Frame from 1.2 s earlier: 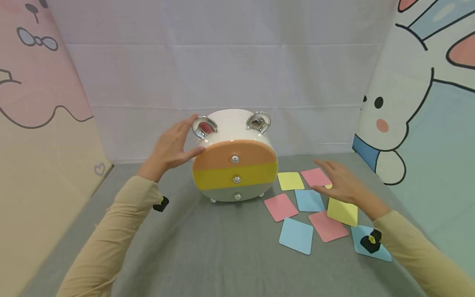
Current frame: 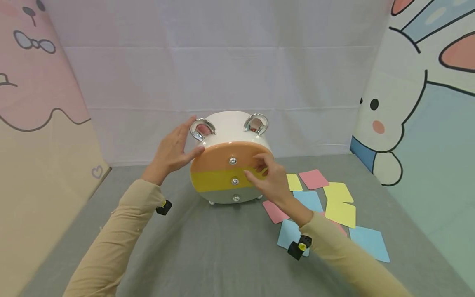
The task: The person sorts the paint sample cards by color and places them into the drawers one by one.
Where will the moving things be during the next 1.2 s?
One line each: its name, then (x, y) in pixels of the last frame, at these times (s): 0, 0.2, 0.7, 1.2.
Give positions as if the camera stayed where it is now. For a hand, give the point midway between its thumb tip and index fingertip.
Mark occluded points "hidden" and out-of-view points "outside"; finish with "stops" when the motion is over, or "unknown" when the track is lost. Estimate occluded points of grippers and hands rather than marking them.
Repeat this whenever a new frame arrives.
right hand: (248, 166) (240, 165) (232, 162) (231, 161)

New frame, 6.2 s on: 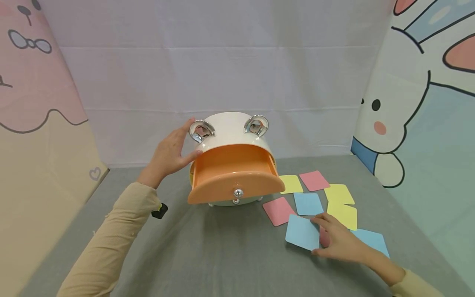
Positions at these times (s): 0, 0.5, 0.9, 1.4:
blue paint sample card: (303, 233) (307, 190) (295, 158) (268, 153)
right hand: (309, 235) (315, 195) (305, 164) (278, 157)

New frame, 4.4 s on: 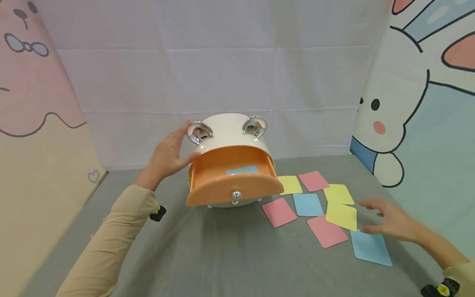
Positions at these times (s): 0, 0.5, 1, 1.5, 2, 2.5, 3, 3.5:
blue paint sample card: (370, 247) (370, 247) (371, 247) (370, 247) (372, 252) (368, 250) (347, 209) (314, 164)
right hand: (358, 216) (373, 242) (377, 249) (375, 250) (378, 245) (378, 235) (358, 194) (328, 148)

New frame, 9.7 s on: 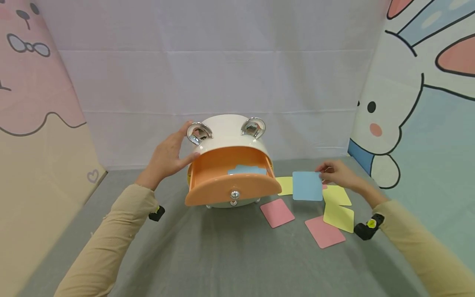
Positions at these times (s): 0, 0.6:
blue paint sample card: (307, 186) (296, 166)
right hand: (317, 175) (307, 154)

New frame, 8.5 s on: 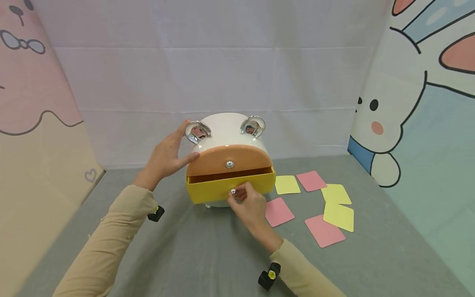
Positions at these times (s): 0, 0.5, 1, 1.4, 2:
yellow drawer: (232, 186) (232, 194) stops
right hand: (232, 194) (234, 209) (236, 215) stops

